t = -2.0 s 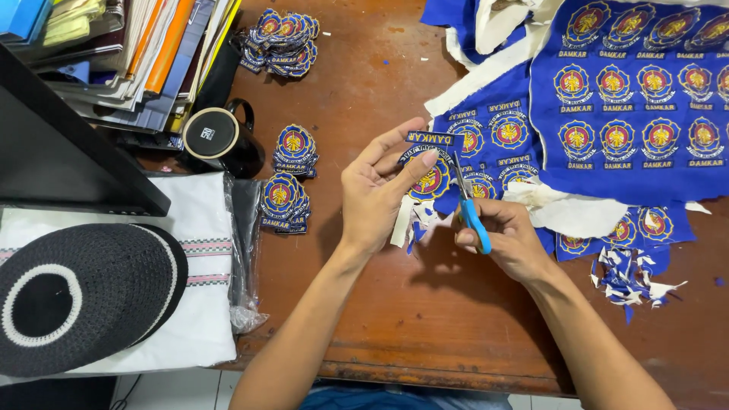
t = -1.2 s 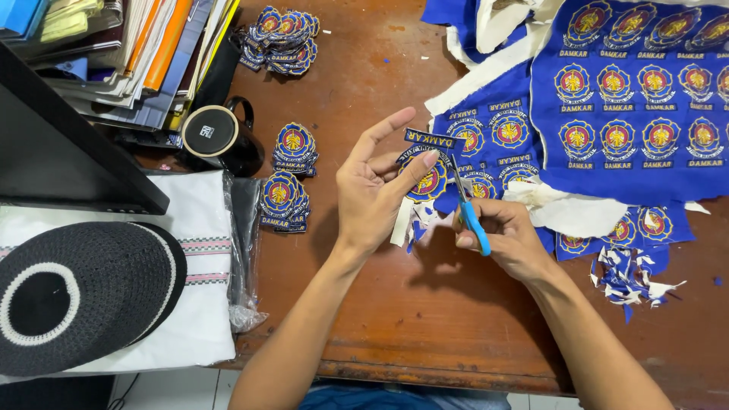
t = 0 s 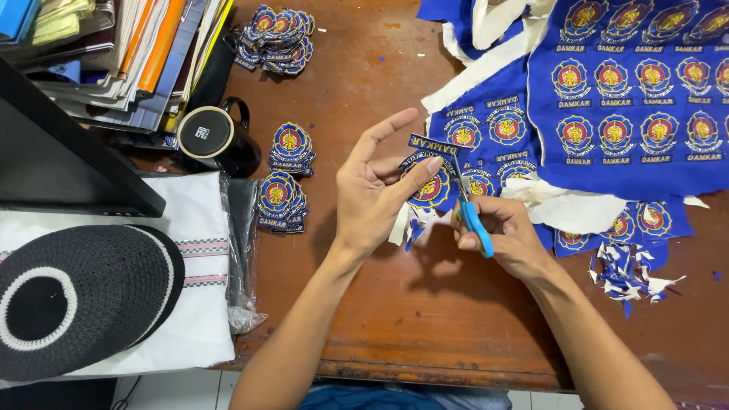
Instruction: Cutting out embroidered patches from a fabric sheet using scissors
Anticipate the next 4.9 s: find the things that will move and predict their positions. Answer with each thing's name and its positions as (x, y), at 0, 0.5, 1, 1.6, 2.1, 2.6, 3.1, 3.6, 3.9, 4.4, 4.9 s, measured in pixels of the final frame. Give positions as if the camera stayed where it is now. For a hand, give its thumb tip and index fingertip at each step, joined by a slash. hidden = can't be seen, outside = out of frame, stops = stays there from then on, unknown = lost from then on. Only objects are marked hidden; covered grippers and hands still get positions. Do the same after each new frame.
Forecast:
left hand: (440, 165)/(413, 114) (436, 167)/(407, 117) (435, 165)/(405, 116) (437, 169)/(409, 118) (440, 168)/(412, 118) (433, 170)/(408, 120) (432, 172)/(409, 121) stops

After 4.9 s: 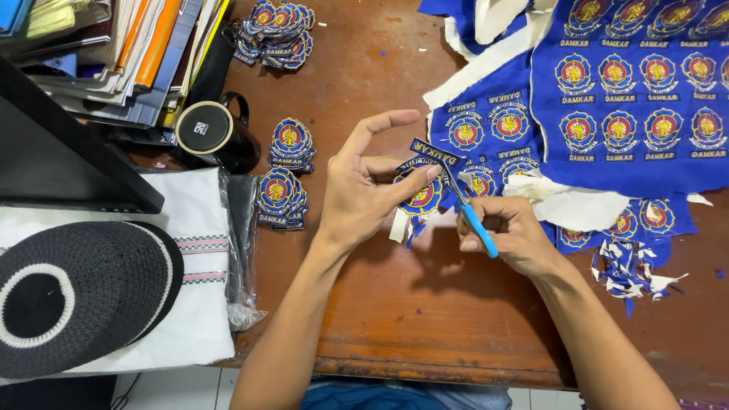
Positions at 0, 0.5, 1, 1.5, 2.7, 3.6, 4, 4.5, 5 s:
blue-handled scissors: (467, 208) (467, 209) (468, 210) (467, 209) (467, 212) (466, 211) (466, 209) (468, 208) (477, 227)
embroidered DAMKAR patch: (426, 179) (427, 180) (428, 183) (426, 184) (430, 189) (428, 188) (428, 187) (432, 183) (405, 166)
left hand: (433, 173)/(412, 115) (433, 175)/(414, 116) (435, 178)/(416, 119) (435, 178)/(416, 119) (438, 187)/(425, 125) (436, 187)/(421, 124) (437, 184)/(423, 121) (443, 176)/(439, 168) (414, 161)/(414, 155)
right hand: (454, 242)/(473, 240) (452, 240)/(471, 238) (451, 244)/(470, 239) (452, 242)/(471, 241) (452, 250)/(466, 243) (448, 244)/(469, 240) (449, 242)/(470, 238) (452, 243)/(464, 237) (476, 266)/(486, 251)

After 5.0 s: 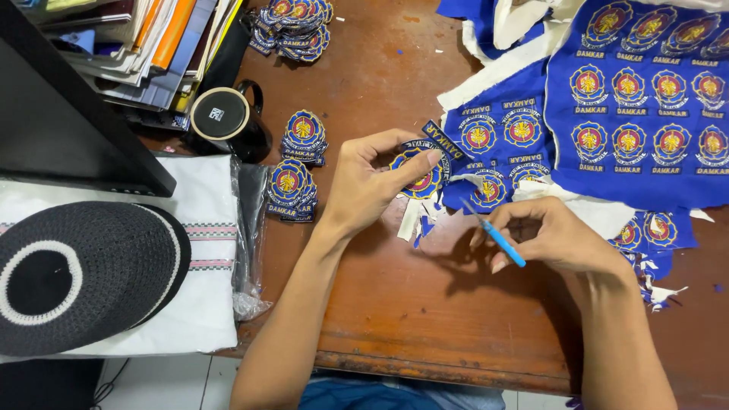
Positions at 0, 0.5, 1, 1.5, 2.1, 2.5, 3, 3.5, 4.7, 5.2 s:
blue-handled scissors: (490, 229) (487, 218) (468, 218) (469, 211) (475, 210) (475, 211) (475, 209) (475, 209) (478, 210) (480, 211)
embroidered DAMKAR patch: (426, 163) (415, 151) (419, 144) (427, 150) (438, 156) (437, 156) (434, 154) (433, 154) (437, 154) (439, 157)
left hand: (436, 158)/(436, 153) (430, 157)/(431, 133) (436, 157)/(427, 133) (444, 167)/(429, 140) (456, 172)/(441, 148) (455, 170)/(441, 144) (452, 168)/(439, 144) (452, 168)/(438, 143) (454, 172)/(442, 145) (461, 174)/(446, 144)
right hand: (487, 267)/(497, 253) (468, 255)/(485, 243) (460, 261)/(468, 239) (462, 242)/(468, 237) (472, 243)/(466, 233) (472, 245)/(464, 232) (465, 242)/(461, 232) (465, 240)/(473, 236) (469, 241)/(474, 236) (472, 242)/(473, 234)

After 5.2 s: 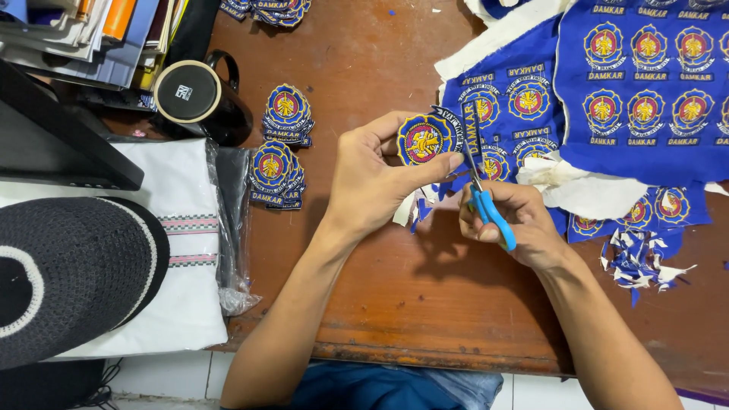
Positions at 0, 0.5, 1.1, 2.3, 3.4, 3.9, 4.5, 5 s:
blue-handled scissors: (482, 196) (483, 192) (481, 192) (481, 192) (477, 194) (502, 207) (541, 162) (529, 161)
embroidered DAMKAR patch: (436, 138) (436, 136) (435, 135) (438, 137) (431, 134) (416, 128) (473, 173) (471, 183)
left hand: (461, 158)/(444, 123) (460, 156)/(442, 124) (460, 156)/(443, 122) (463, 159)/(446, 125) (445, 131)/(435, 123) (430, 121)/(415, 103) (484, 169)/(466, 136) (492, 165)/(486, 154)
right hand: (472, 232)/(474, 221) (477, 228)/(469, 219) (471, 225)/(480, 224) (468, 223)/(484, 223) (472, 234)/(471, 222) (488, 247)/(506, 228) (504, 170)/(537, 178) (497, 175)/(533, 181)

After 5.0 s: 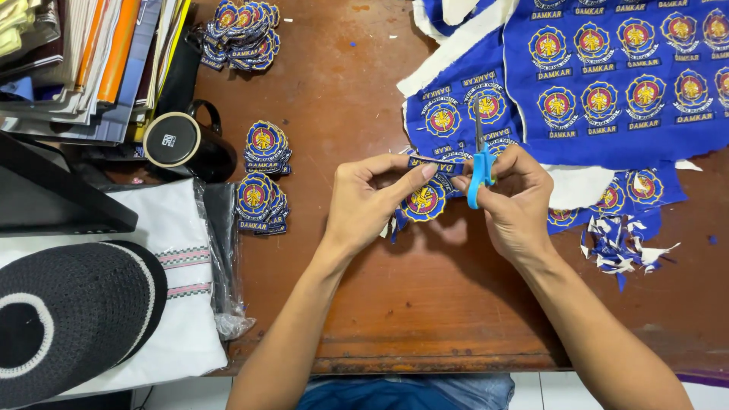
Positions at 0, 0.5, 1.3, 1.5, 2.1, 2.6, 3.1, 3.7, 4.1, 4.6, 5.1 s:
blue-handled scissors: (481, 163) (489, 142) (450, 205) (447, 210) stops
embroidered DAMKAR patch: (427, 190) (410, 176) (370, 172) stops
left hand: (437, 172)/(432, 162) (417, 155)/(415, 148) (380, 147)/(382, 134) (381, 152)/(380, 129) (387, 163)/(381, 142) stops
right hand: (454, 180)/(488, 181) (460, 158)/(487, 172) (448, 244)/(470, 235) (446, 252)/(471, 241) (445, 254)/(469, 247) (444, 252)/(467, 245) (445, 248)/(469, 243) (443, 247)/(468, 243) (442, 253)/(465, 244) (445, 249)/(468, 243) (442, 246)/(468, 240)

